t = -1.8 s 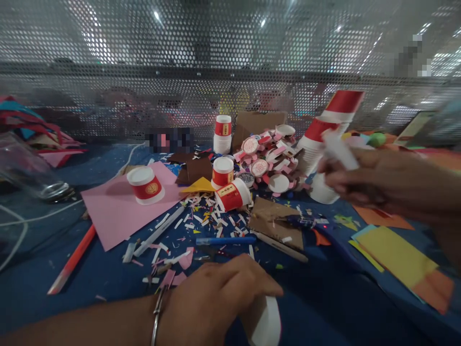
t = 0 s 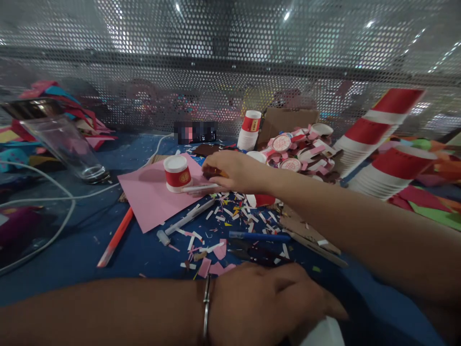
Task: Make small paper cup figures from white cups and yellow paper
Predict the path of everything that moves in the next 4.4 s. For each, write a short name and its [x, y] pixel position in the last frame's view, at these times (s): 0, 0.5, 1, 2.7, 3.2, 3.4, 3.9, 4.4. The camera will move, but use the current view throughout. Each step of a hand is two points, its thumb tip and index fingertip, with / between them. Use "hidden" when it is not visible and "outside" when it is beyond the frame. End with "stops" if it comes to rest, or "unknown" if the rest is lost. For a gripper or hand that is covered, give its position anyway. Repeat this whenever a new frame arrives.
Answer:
white paper cup base: [324, 334] [258, 219] [264, 215] [267, 228] hidden hidden hidden hidden
red and white paper cup: [264, 199] [264, 199] [264, 199] [316, 177] [397, 155] [418, 149] [411, 158] [430, 164]
left hand: outside/[351, 324] [261, 221]/[265, 206] [255, 200]/[272, 206] [269, 240]/[308, 232] [274, 248]/[306, 239] [274, 248]/[308, 237] [277, 251]/[305, 241] [264, 231]/[273, 229]
right hand: [211, 180]/[205, 174] [282, 210]/[280, 215] [295, 223]/[285, 224] [321, 192]/[316, 186] unknown

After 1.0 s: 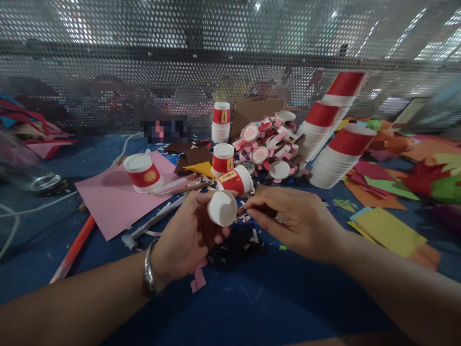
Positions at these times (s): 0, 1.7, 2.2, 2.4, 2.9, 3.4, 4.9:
white paper cup base: [223, 209] [220, 221] hidden hidden hidden hidden [211, 211]
small dark thread snips: [240, 248] [240, 248] [240, 248] [240, 248] [240, 248] [240, 248] [220, 242]
red and white paper cup: [235, 182] [261, 165] [340, 137] [360, 130] [350, 139] [354, 143] [354, 143]
red and white paper cup: [223, 160] [223, 160] [223, 160] [223, 160] [223, 160] [220, 162] [213, 167]
left hand: [216, 195]/[233, 198] [229, 232]/[260, 219] [236, 239]/[262, 226] [236, 239]/[264, 223] [239, 242]/[263, 228] [229, 224]/[238, 221] [208, 177]/[195, 160]
right hand: [251, 212]/[245, 214] [275, 179]/[273, 174] unknown

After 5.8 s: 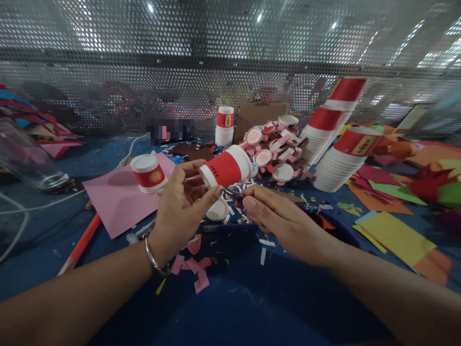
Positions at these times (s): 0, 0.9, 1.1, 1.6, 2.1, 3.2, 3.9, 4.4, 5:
small dark thread snips: [236, 197] [239, 199] [238, 200] [239, 200] [247, 198] [248, 201] [250, 203] [248, 203] [250, 212]
red and white paper cup: [227, 169] [225, 172] [225, 172] [227, 174] [246, 175] [246, 181] [247, 180] [250, 182] [249, 188]
left hand: [224, 188]/[207, 166] [227, 193]/[202, 177] [228, 197]/[201, 180] [229, 199]/[204, 184] [239, 204]/[216, 183] [235, 187]/[218, 185] [237, 192]/[219, 189] [237, 200]/[223, 192] [237, 211]/[230, 199]

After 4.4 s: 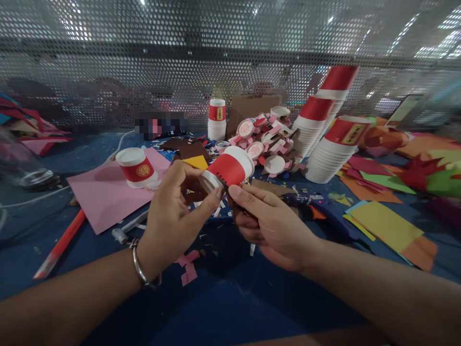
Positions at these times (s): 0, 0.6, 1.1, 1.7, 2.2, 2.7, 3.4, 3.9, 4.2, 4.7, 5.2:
small dark thread snips: [228, 191] [229, 197] [232, 200] [229, 202] [228, 202] [228, 201] [227, 202] [229, 200] [234, 207] [231, 202] [232, 201]
left hand: [223, 191]/[208, 183] [224, 202]/[215, 191] [220, 182]/[210, 168] [223, 191]/[212, 171] [225, 195]/[213, 176] [227, 194]/[211, 175] [226, 197]/[212, 171] [225, 196]/[211, 171] [226, 199]/[212, 171] [230, 195]/[212, 176] [229, 196]/[212, 171]
right hand: [227, 185]/[235, 205] [227, 192]/[237, 207] [224, 189]/[237, 205] [225, 193]/[235, 210] [223, 190]/[237, 213] [224, 193]/[236, 210] [223, 192]/[236, 212] [222, 197]/[237, 209] [223, 189]/[235, 211] [222, 192]/[238, 211] [224, 187]/[236, 208]

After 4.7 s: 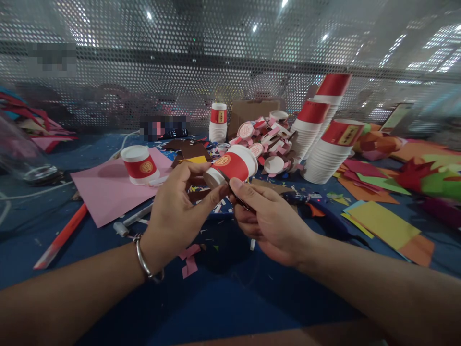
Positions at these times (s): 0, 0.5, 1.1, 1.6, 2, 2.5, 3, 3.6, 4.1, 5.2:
left hand: [231, 187]/[214, 170] [231, 188]/[215, 165] [224, 177]/[220, 161] [225, 187]/[218, 161] [225, 194]/[220, 165] [224, 179]/[216, 156] [225, 194]/[220, 158] [225, 182]/[217, 157] [224, 186]/[216, 154] [229, 183]/[223, 172]

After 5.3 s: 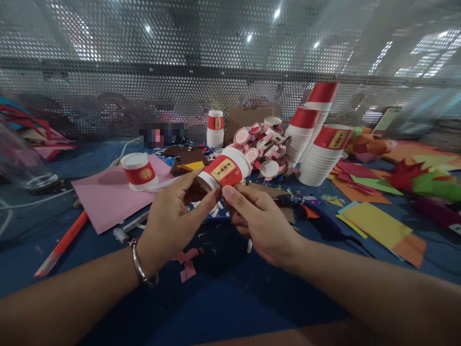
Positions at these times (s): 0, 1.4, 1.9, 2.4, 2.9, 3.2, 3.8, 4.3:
small dark thread snips: [223, 196] [223, 195] [221, 197] [223, 193] [231, 177] [223, 184] [219, 186] [222, 183]
red and white paper cup: [225, 170] [227, 169] [226, 169] [233, 170] [228, 187] stops
white paper cup base: hidden hidden hidden hidden [207, 185] [201, 179] [207, 194] [207, 187]
left hand: [224, 187]/[221, 176] [223, 188]/[220, 188] [224, 191]/[221, 183] [226, 197]/[221, 170] [218, 194]/[211, 171] [216, 197]/[199, 164] [223, 213]/[202, 180] [222, 208]/[198, 175]
right hand: [222, 185]/[232, 206] [221, 185]/[232, 207] [220, 186]/[232, 208] [222, 185]/[233, 208] [232, 175]/[236, 197] [224, 183]/[227, 198] [222, 188]/[229, 201] [225, 184]/[229, 200]

